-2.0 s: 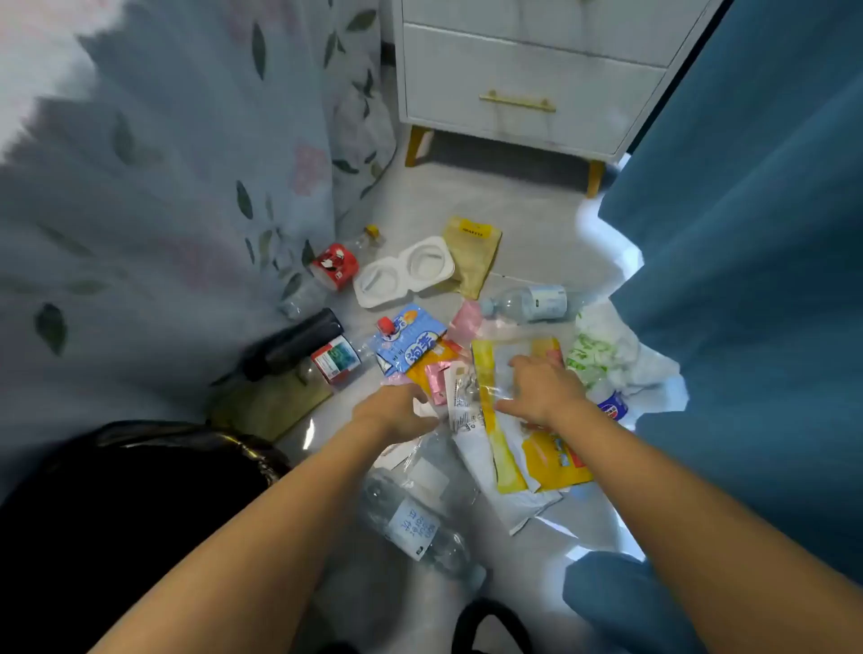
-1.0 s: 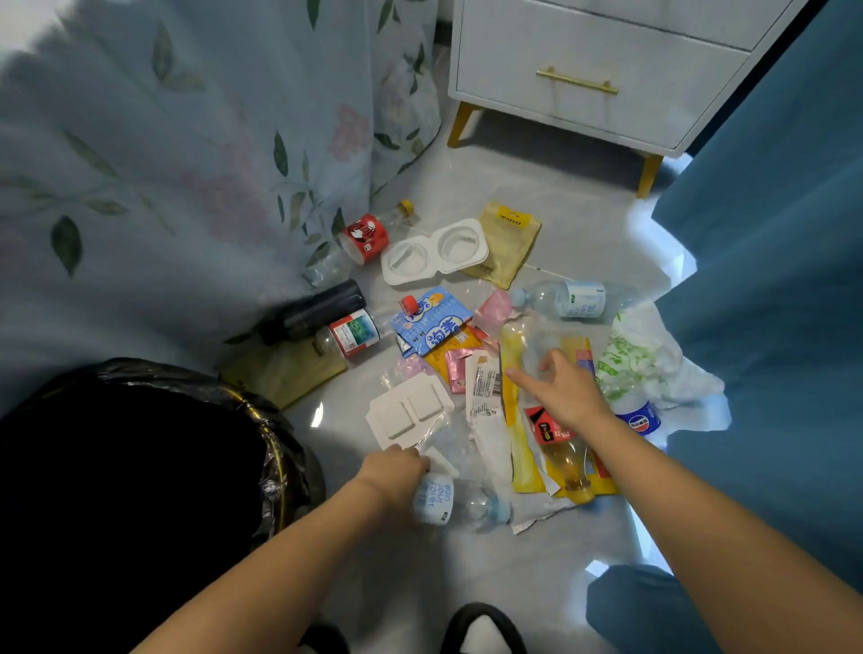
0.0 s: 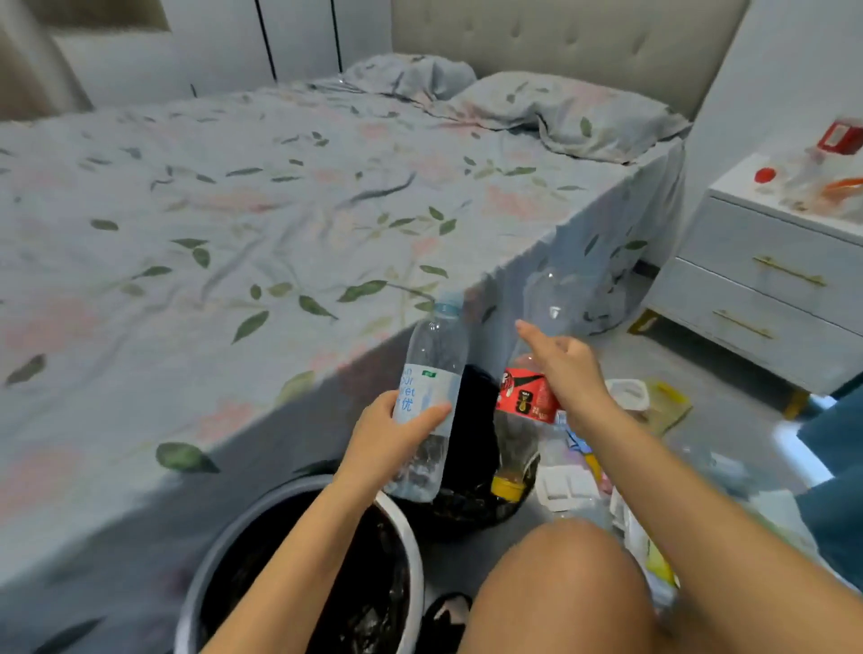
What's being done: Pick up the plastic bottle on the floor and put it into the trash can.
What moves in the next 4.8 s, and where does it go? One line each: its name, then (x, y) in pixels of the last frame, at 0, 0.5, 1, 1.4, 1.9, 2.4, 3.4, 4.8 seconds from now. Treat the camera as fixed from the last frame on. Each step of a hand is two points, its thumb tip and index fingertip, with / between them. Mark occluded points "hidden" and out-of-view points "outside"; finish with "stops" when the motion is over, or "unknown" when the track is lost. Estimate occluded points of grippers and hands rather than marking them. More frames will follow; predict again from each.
clear water bottle with pale blue label: (427, 399) (269, 554) (297, 586) (289, 598) (280, 653) hidden hidden hidden
cola bottle with red label and yellow cap: (531, 386) (368, 495) (367, 511) (374, 509) (337, 522) (277, 586) (293, 637) hidden
left hand: (444, 403)/(430, 401) (301, 559)/(270, 546) (329, 594)/(286, 589) (307, 599)/(284, 612) (339, 537)/(337, 498) (319, 600)/(303, 562) (309, 585)/(320, 534) (556, 423)/(549, 406)
right hand: (515, 322)/(526, 349) (349, 424)/(373, 433) (344, 436)/(373, 439) (352, 435)/(380, 438) (324, 451)/(349, 457) (340, 470)/(360, 471) (409, 510)/(421, 511) (617, 458)/(615, 449)

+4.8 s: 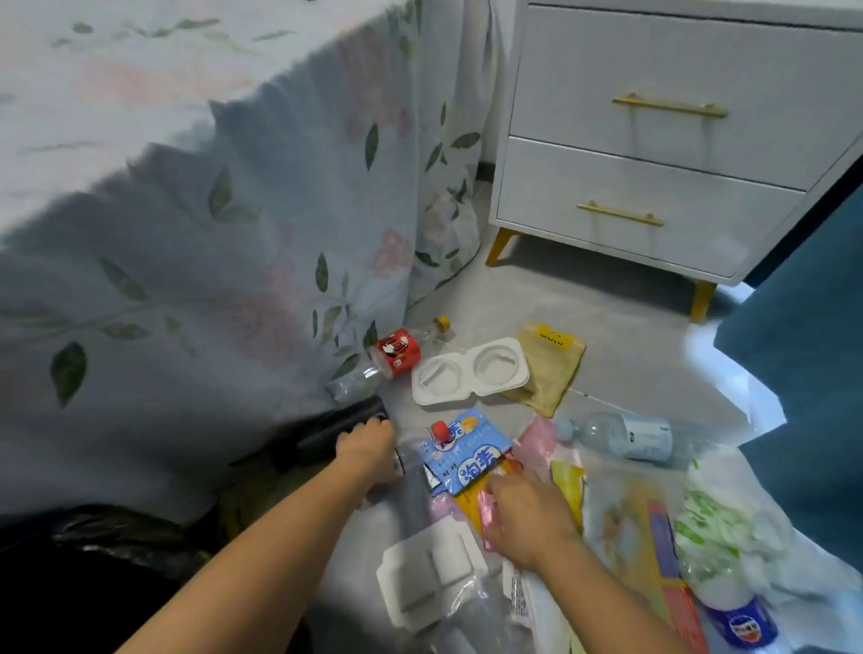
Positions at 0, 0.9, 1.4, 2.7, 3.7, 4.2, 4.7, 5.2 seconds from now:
small water bottle with red cap: (387, 463) (464, 427) (457, 393) hidden hidden hidden hidden hidden
clear water bottle with pale blue label: (636, 438) (624, 436) (604, 371) hidden hidden hidden hidden hidden
left hand: (397, 465)/(384, 433) (487, 450)/(463, 425) (483, 420)/(450, 396) unknown
right hand: (492, 511)/(490, 486) (623, 467)/(620, 416) (574, 377)/(603, 366) unknown

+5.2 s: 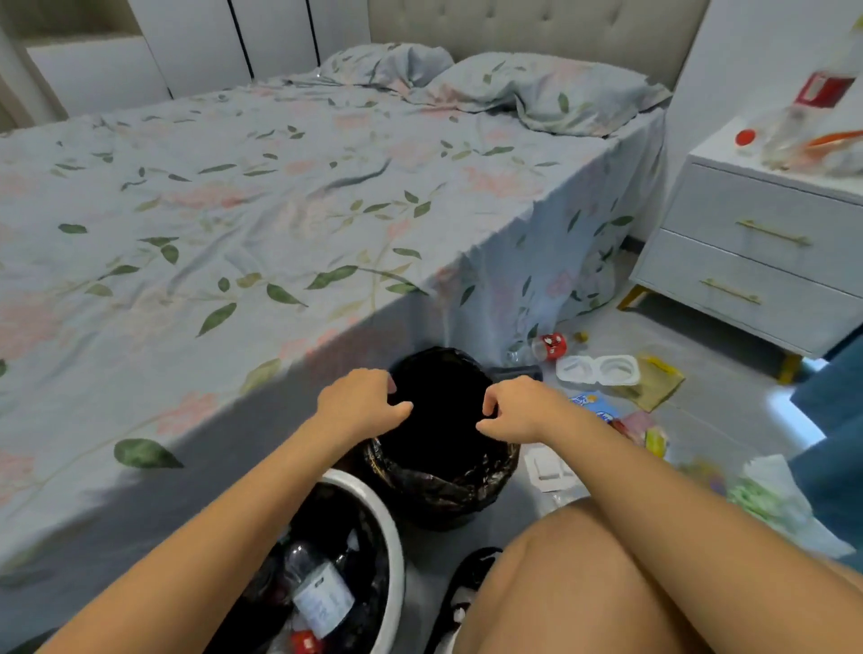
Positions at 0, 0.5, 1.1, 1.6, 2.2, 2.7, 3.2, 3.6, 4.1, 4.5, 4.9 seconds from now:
dark translucent bottle: (519, 375) (519, 375) (514, 378) (525, 351) (515, 344) (526, 345) (600, 326) (526, 345) (175, 533) (161, 634) (209, 613)
cola bottle with red label and yellow cap: (547, 348) (547, 348) (547, 348) (547, 348) (551, 340) (568, 335) (639, 326) (579, 327) (348, 380) (318, 433) (310, 444)
left hand: (411, 398)/(394, 387) (542, 360)/(528, 353) (521, 395)/(514, 376) (535, 369)/(525, 356) (524, 363)/(509, 358) (534, 364)/(511, 360) (613, 331)/(573, 346) (532, 342)/(517, 358) (275, 463)/(271, 472) (265, 575)/(246, 565) (293, 558)/(264, 574)
right hand: (484, 422)/(492, 418) (627, 390)/(625, 378) (606, 416)/(607, 407) (563, 345)/(572, 351) (534, 329)/(558, 350) (552, 330)/(563, 339) (615, 328)/(627, 327) (548, 338)/(560, 329) (312, 391)/(337, 373) (289, 450)/(318, 421) (281, 462)/(311, 433)

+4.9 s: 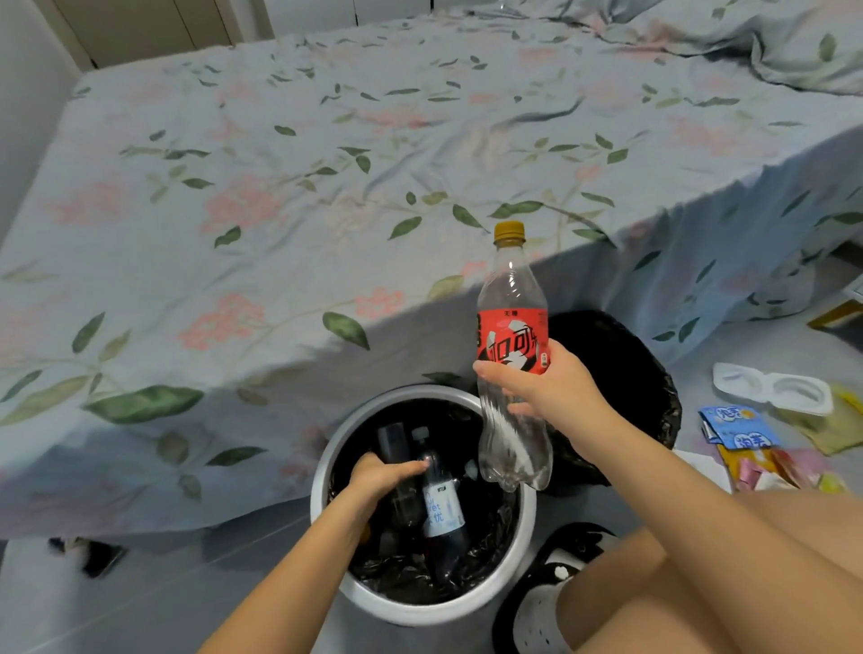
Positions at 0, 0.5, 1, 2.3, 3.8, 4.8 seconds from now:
dark translucent bottle: (399, 475) (407, 501) stops
cola bottle with red label and yellow cap: (512, 356) (513, 357) (499, 371) (448, 455) (461, 452) (461, 452)
left hand: (431, 462)/(401, 466) (436, 442)/(392, 450) (531, 328)/(490, 311) (470, 436)/(430, 428) (750, 388)/(741, 377) (758, 510)/(755, 500)
right hand: (475, 366)/(498, 350) (476, 365)/(499, 352) (461, 387)/(472, 355) (501, 436)/(502, 417) outside outside

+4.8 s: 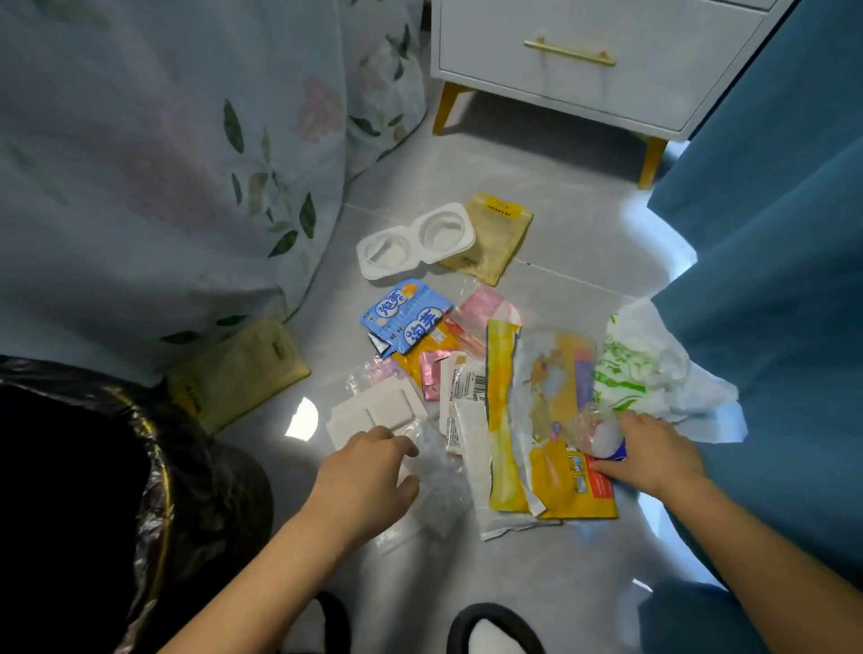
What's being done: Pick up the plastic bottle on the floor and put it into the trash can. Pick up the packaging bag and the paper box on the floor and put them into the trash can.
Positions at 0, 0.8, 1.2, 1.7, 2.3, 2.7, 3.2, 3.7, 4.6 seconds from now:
Pepsi bottle with blue label: (610, 438) (408, 392) (346, 405) outside hidden hidden hidden hidden hidden
left hand: (419, 466)/(422, 438) (445, 433)/(429, 402) (402, 434)/(372, 413) (152, 592)/(127, 536) unknown
right hand: (584, 466)/(613, 429) (381, 371)/(395, 368) (410, 394)/(419, 400) (443, 487)/(451, 465) (359, 524)/(361, 523) outside unknown

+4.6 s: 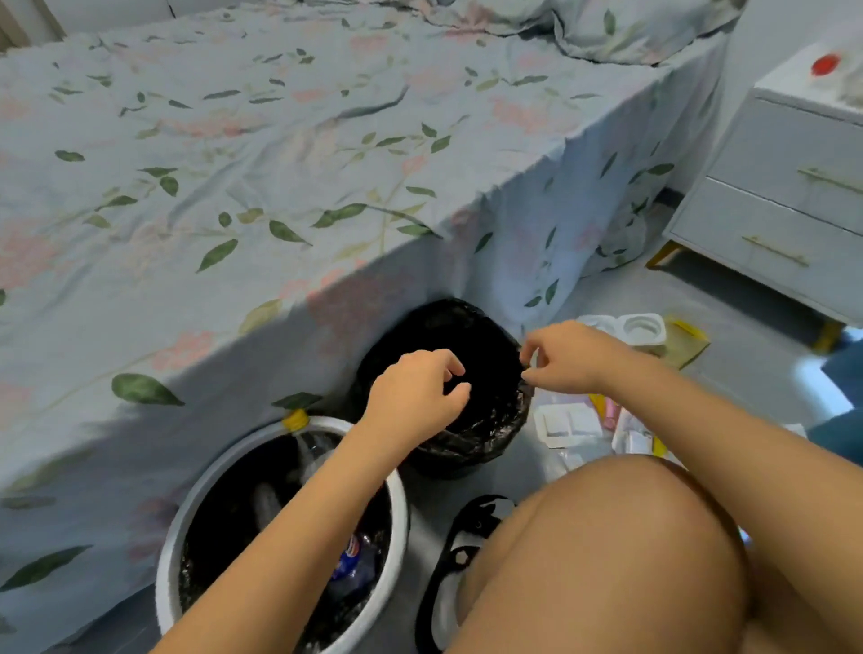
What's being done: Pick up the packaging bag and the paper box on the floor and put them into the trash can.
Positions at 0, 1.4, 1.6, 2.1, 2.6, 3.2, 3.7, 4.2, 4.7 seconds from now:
white paper box: (568, 423) (567, 394) (557, 385) (559, 384) (609, 344) (546, 288) (487, 313) (487, 319) (438, 423)
blue snack bag: hidden (594, 366) (598, 364) (604, 365) (654, 327) (563, 342) (514, 370) (496, 382) (447, 414)
left hand: (468, 378)/(463, 362) (579, 398)/(547, 394) (566, 377)/(534, 385) (554, 371)/(554, 382) (611, 332)/(619, 347) (538, 322)/(572, 333) (528, 335)/(538, 353) (505, 350)/(504, 365) (456, 398)/(430, 402)
right hand: (524, 370)/(520, 360) (595, 385)/(601, 356) (578, 387)/(588, 356) (603, 375)/(594, 362) (678, 325)/(679, 313) (587, 314)/(574, 297) (522, 346)/(523, 324) (519, 358)/(515, 312) (580, 363)/(569, 359)

